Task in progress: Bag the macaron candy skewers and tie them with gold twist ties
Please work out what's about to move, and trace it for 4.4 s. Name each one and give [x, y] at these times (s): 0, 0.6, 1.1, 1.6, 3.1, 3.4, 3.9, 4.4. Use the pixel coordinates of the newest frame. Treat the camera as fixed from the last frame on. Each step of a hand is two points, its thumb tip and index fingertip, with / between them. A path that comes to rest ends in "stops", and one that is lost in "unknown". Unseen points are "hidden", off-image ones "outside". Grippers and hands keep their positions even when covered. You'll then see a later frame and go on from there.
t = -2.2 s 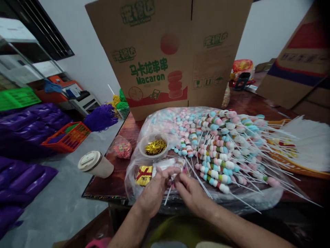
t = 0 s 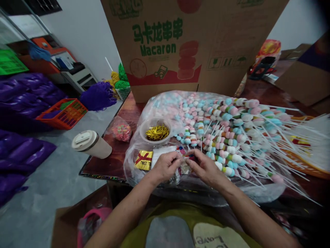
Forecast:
clear printed candy bag: [178, 165] [183, 150] [170, 144] [173, 149] [184, 162] [191, 159] [192, 167] [196, 162]
macaron candy skewer: hidden hidden hidden [210, 136] [201, 158] [201, 157] [204, 163] [200, 162]
left hand: [182, 160]/[180, 165] [183, 149]/[184, 149] [165, 152]/[169, 152] [166, 155]/[172, 150] [198, 171]/[193, 162] [206, 173]/[201, 153] [196, 192]/[195, 181] [211, 181]/[206, 173]
right hand: [187, 157]/[187, 159] [190, 145]/[189, 149] [193, 135]/[197, 139] [236, 150]/[229, 142] [230, 153]/[221, 160] [218, 152]/[214, 156] [235, 158]/[224, 160] [219, 157]/[218, 162]

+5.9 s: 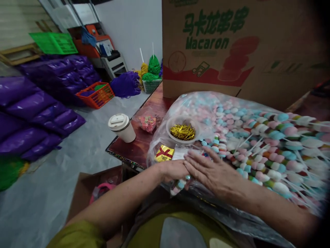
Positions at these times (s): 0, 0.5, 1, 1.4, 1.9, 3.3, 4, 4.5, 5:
clear printed candy bag: [180, 185] [187, 173] [165, 162] [192, 162] [195, 166] [197, 191] [222, 156] [201, 187] [208, 178]
macaron candy skewer: [180, 185] [172, 172] [165, 162] [192, 162] [195, 166] [197, 189] [222, 155] [201, 187] [208, 178]
gold twist tie: hidden hidden hidden [201, 161] [226, 158] [209, 168] [237, 150] [213, 173] [187, 197]
left hand: [195, 177]/[193, 181] [180, 172]/[182, 173] [169, 153]/[170, 157] [199, 150]/[198, 150] [208, 156]/[203, 155] [209, 173]/[206, 163] [204, 150]/[202, 151] [176, 134]/[217, 146] [184, 142]/[207, 150]
right hand: [205, 172]/[190, 164] [185, 167]/[191, 179] [190, 120]/[192, 122] [200, 163]/[204, 168] [225, 162]/[223, 167] [208, 174]/[213, 185] [226, 168]/[224, 174] [209, 185]/[213, 198] [203, 199]/[199, 201]

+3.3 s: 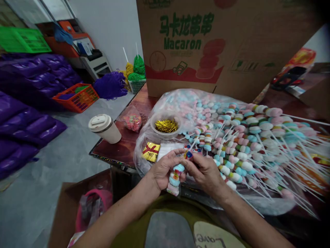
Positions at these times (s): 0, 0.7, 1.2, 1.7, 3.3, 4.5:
clear printed candy bag: [176, 177] [195, 143] [179, 173] [184, 164] hidden hidden
macaron candy skewer: [176, 176] [195, 142] [179, 173] [184, 164] hidden hidden
gold twist tie: [186, 156] [206, 137] [187, 159] [166, 183] hidden hidden
left hand: [184, 160]/[184, 153] [179, 140]/[180, 142] [150, 127]/[187, 135] [161, 134]/[182, 140] [181, 150]/[179, 152] [187, 158]/[184, 161]
right hand: [184, 161]/[190, 170] [197, 153]/[197, 159] [185, 170]/[190, 180] [180, 183]/[177, 185] [240, 179]/[235, 171] [193, 151]/[193, 155]

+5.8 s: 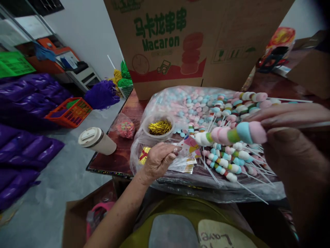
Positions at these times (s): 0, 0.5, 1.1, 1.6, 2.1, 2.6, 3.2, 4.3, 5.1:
clear printed candy bag: [185, 146] [185, 150] [191, 154] [183, 183] [188, 195] [186, 186] [190, 183] [187, 185] [197, 170]
macaron candy skewer: hidden hidden [210, 143] [196, 153] [200, 166] [199, 158] [199, 160] [207, 163] [203, 168]
left hand: [174, 157]/[180, 152] [176, 158]/[183, 153] [191, 160]/[192, 149] [217, 169]/[208, 158] [203, 195]/[202, 193] [213, 172]/[203, 162] [205, 171]/[201, 152] [216, 193]/[205, 185] [221, 183]/[213, 171]

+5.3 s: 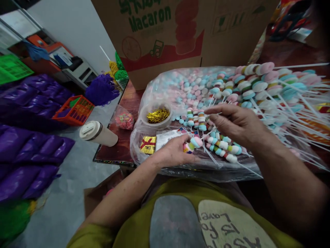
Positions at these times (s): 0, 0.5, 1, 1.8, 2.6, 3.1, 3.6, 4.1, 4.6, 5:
clear printed candy bag: [187, 149] [175, 172] [178, 171] [161, 168] [144, 151] [149, 139] [175, 144] [171, 145] [169, 150] [165, 162]
macaron candy skewer: [192, 145] [176, 171] [178, 171] [161, 168] [144, 151] [149, 139] [175, 144] [171, 145] [169, 150] [165, 162]
gold twist tie: hidden hidden hidden hidden hidden [164, 117] [181, 133] [170, 137] [172, 140] [169, 147]
left hand: [204, 161]/[198, 149] [207, 159]/[204, 154] [201, 152]/[192, 161] [175, 156]/[173, 160] [144, 146]/[149, 151] [150, 129]/[153, 127] [179, 137]/[180, 140] [177, 138]/[179, 140] [170, 141]/[172, 146] [166, 151]/[170, 136]
right hand: [207, 121]/[202, 120] [190, 136]/[183, 133] [187, 131]/[181, 124] [177, 155]/[164, 150] [151, 115]/[153, 113] [164, 118]/[167, 123] [177, 136]/[178, 120] [175, 139]/[184, 148] [171, 144]/[175, 141] [168, 151]/[173, 158]

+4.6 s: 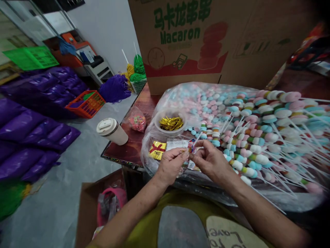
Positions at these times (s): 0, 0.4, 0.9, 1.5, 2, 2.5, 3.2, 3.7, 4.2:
clear printed candy bag: [185, 160] [181, 172] [181, 165] [182, 156] hidden hidden hidden hidden hidden
macaron candy skewer: [185, 160] [181, 172] [181, 165] [182, 156] hidden hidden hidden hidden hidden
clear printed candy bag: hidden hidden hidden hidden hidden [199, 146] [206, 145] [203, 161] [186, 143]
left hand: [188, 151]/[188, 156] [186, 161]/[187, 146] [137, 136]/[172, 141] [192, 172]/[191, 165] [220, 192]/[223, 180] [200, 143]/[197, 144] [207, 148]/[204, 144] [208, 165]/[201, 159] [181, 147]/[182, 153]
right hand: [188, 154]/[191, 152] [186, 161]/[189, 169] [196, 157]/[197, 165] [184, 168]/[189, 179] unknown

